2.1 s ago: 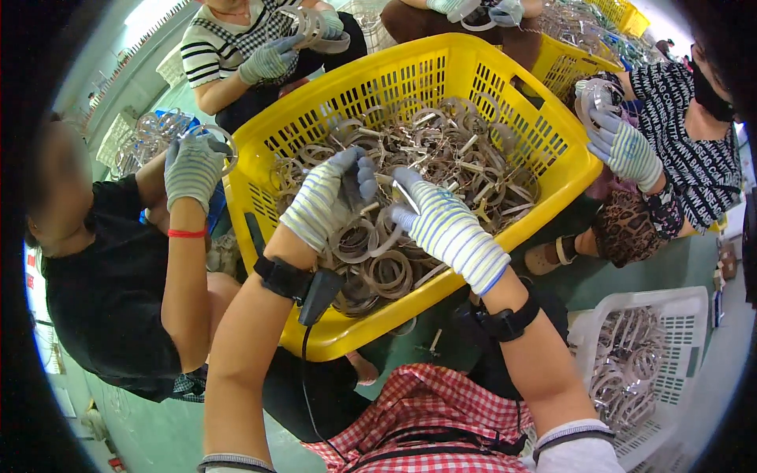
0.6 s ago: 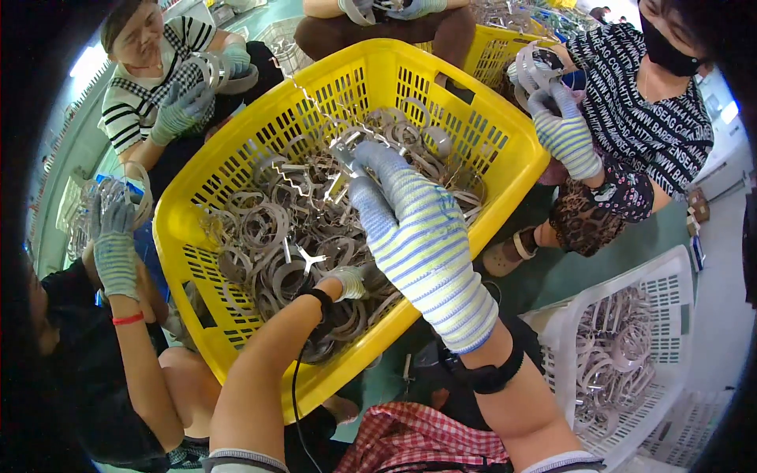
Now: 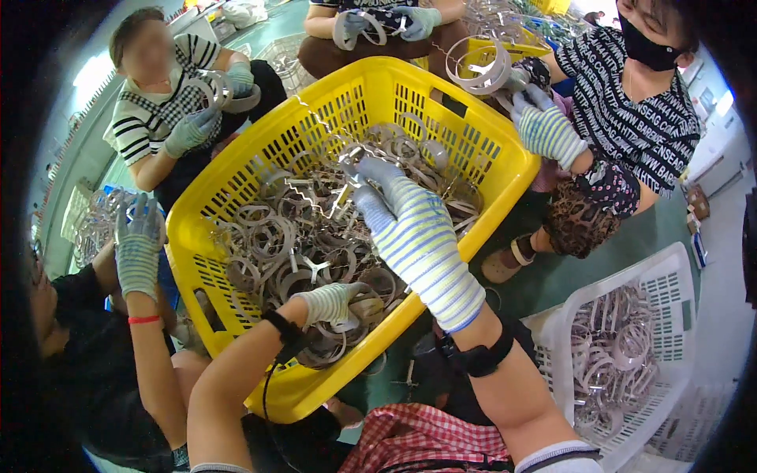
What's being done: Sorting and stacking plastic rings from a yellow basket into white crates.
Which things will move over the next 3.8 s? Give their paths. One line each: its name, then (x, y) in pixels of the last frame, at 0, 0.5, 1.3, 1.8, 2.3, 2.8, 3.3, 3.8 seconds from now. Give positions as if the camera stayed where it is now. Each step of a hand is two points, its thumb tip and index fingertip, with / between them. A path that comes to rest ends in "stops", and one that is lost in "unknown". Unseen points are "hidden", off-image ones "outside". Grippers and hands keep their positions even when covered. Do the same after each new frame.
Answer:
three-pronged metal ring holder: (336, 163) (305, 195) (287, 254) (305, 235) (286, 246) (288, 300) (320, 258) (321, 241)
stack of grey plastic rings: (364, 307) (290, 306) (249, 330) (255, 291) (252, 273) (246, 282) (231, 273) (239, 282)
left hand: (357, 327)/(372, 292) (295, 328)/(291, 264) (213, 288)/(254, 249) (254, 273)/(245, 260) (245, 259)/(240, 239) (238, 277)/(251, 246) (229, 282)/(224, 242) (256, 283)/(217, 238)
right hand: (364, 192)/(368, 170) (326, 219)/(331, 201) (275, 292)/(264, 285) (277, 283)/(272, 250) (270, 301)/(267, 268) (280, 327)/(275, 270) (276, 279)/(274, 250) (281, 267)/(274, 251)

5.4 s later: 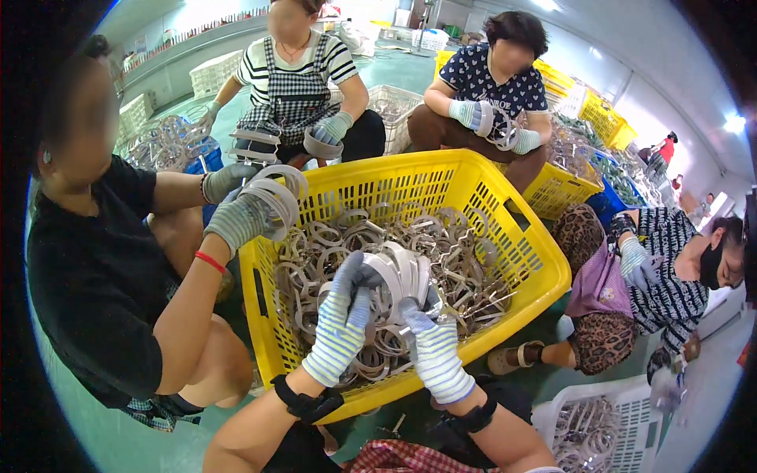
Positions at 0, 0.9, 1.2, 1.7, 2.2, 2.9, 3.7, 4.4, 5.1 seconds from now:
three-pronged metal ring holder: (447, 305) (433, 313) (417, 328) (444, 288) (415, 330) (447, 317) (473, 287) (440, 309) (413, 311)
stack of grey plastic rings: (393, 278) (381, 296) (379, 308) (409, 285) (346, 299) (365, 309) (312, 283) (298, 291) (300, 301)
left hand: (366, 294)/(364, 257) (344, 277)/(355, 263) (350, 284)/(366, 265) (372, 303)/(386, 282) (372, 301)/(392, 292) (402, 354)/(413, 326) (364, 307)/(374, 294) (342, 279)/(358, 273) (348, 305)/(348, 295)
right hand: (404, 305)/(407, 282) (393, 312)/(396, 289) (378, 325)/(378, 304) (407, 313)/(411, 282) (383, 338)/(383, 313) (402, 324)/(389, 319) (456, 284)/(441, 286) (423, 332)/(415, 325) (434, 306)/(427, 315)

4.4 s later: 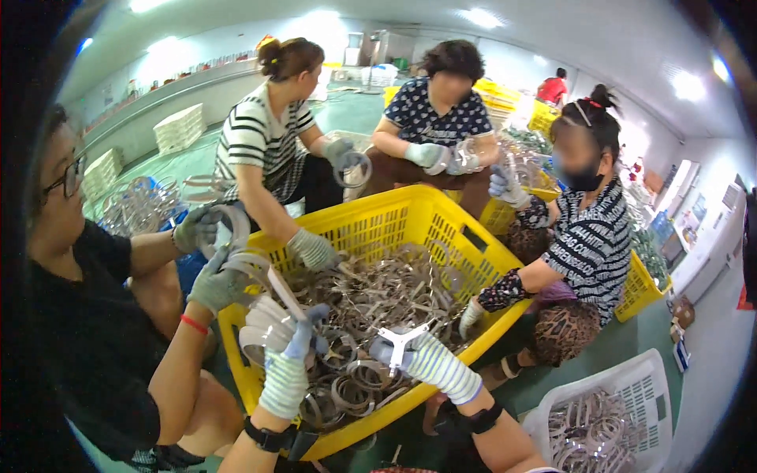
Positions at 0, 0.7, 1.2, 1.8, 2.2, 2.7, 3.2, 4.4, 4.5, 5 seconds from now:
three-pronged metal ring holder: (393, 333) (369, 338) (367, 332) (367, 323) (372, 320) (396, 302) (373, 326) (358, 319) stops
stack of grey plastic rings: (270, 331) (271, 337) (252, 333) (251, 315) (253, 314) (267, 325) (267, 327) (260, 343) (263, 341) (266, 334)
left hand: (303, 318)/(317, 312) (309, 336)/(310, 330) (277, 319)/(284, 314) (265, 308)/(280, 313) (282, 324)/(292, 322) (330, 362)/(328, 328) (315, 338)/(310, 310) (331, 351)/(304, 311) (334, 346)/(312, 307) (345, 348)/(319, 312)
right hand: (380, 355)/(375, 350) (387, 331)/(382, 340) (377, 345)/(367, 339) (388, 340)/(381, 314) (388, 343)/(379, 320) (411, 320)/(410, 294) (394, 332)/(384, 352) (363, 337)/(363, 328) (364, 340)/(364, 330) (365, 340)/(366, 321)

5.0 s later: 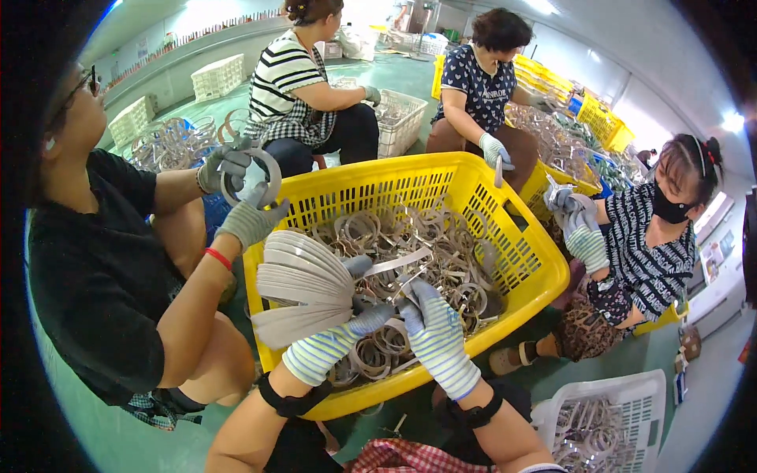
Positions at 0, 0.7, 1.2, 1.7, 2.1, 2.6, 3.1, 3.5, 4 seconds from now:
three-pronged metal ring holder: (400, 281) (415, 268) (407, 280) (405, 279) (461, 298) (457, 305) (493, 287) (481, 293) (484, 270)
stack of grey plastic rings: (303, 287) (299, 279) (303, 277) (295, 282) (351, 296) (362, 309) (298, 281) (298, 284) (315, 291)
left hand: (389, 312)/(366, 269) (369, 302)/(351, 253) (373, 305)/(363, 264) (373, 308)/(358, 281) (389, 343)/(392, 331) (394, 356)/(403, 348) (335, 276)/(344, 266) (357, 296)/(360, 287) (379, 326)/(386, 305)
right hand: (408, 305)/(411, 284) (423, 287)/(423, 298) (424, 291)/(420, 300) (419, 293)/(410, 301) (422, 303)/(414, 288) (410, 316)/(406, 290) (468, 274)/(452, 287) (465, 295)/(434, 281) (463, 271)/(446, 279)

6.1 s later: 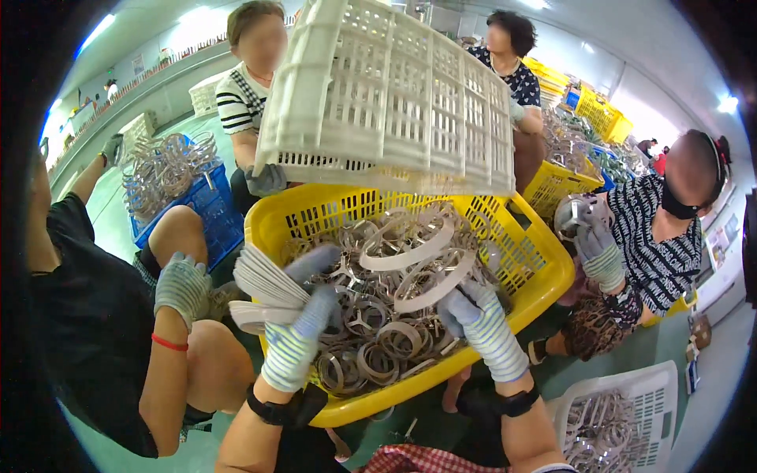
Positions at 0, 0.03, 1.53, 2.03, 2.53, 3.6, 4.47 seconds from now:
three-pronged metal ring holder: (428, 263) (424, 267) (454, 297) (501, 320) (477, 328) (533, 298) (429, 304)
stack of grey plastic rings: (270, 290) (264, 290) (285, 323) (378, 326) (346, 331) (352, 337) (268, 293)
left hand: (335, 294)/(332, 258) (322, 286)/(319, 250) (367, 333)/(353, 298) (411, 378)/(426, 353) (417, 364)/(417, 335) (349, 359)/(383, 304) (311, 282)/(313, 282)
right hand: (445, 293)/(439, 300) (446, 294)/(438, 309) (429, 348)/(432, 343) (418, 341)/(417, 321) (431, 321)/(424, 298) (473, 291)/(457, 303) (432, 327)/(431, 304)

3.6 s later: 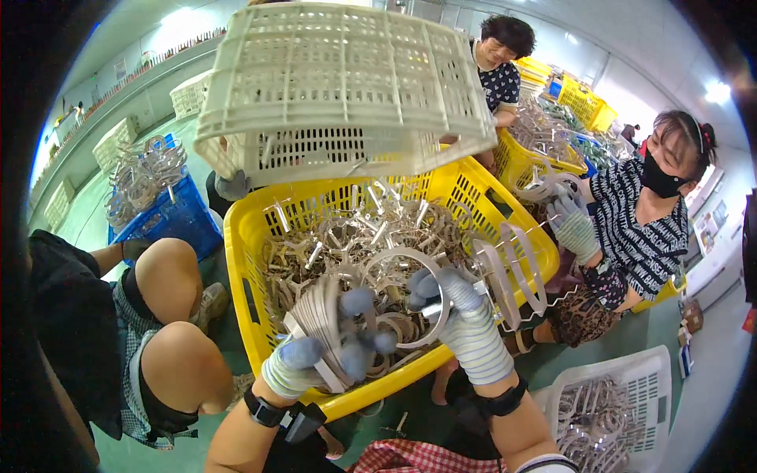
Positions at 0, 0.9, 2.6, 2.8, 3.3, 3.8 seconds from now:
three-pronged metal ring holder: (509, 279) (403, 290) (390, 303) (390, 302) (387, 309) (397, 294)
stack of grey plastic rings: (322, 325) (240, 285) (236, 316) (235, 317) (235, 324) (242, 320)
left hand: (318, 347)/(353, 291) (281, 272)/(284, 273) (301, 327)/(301, 322) (306, 328)/(305, 325) (323, 344)/(321, 326) (328, 343)/(321, 311)
right hand: (446, 275)/(430, 288) (407, 313)/(405, 291) (422, 330)/(421, 317) (423, 329)/(425, 318) (422, 336)/(421, 319) (428, 324)/(427, 311)

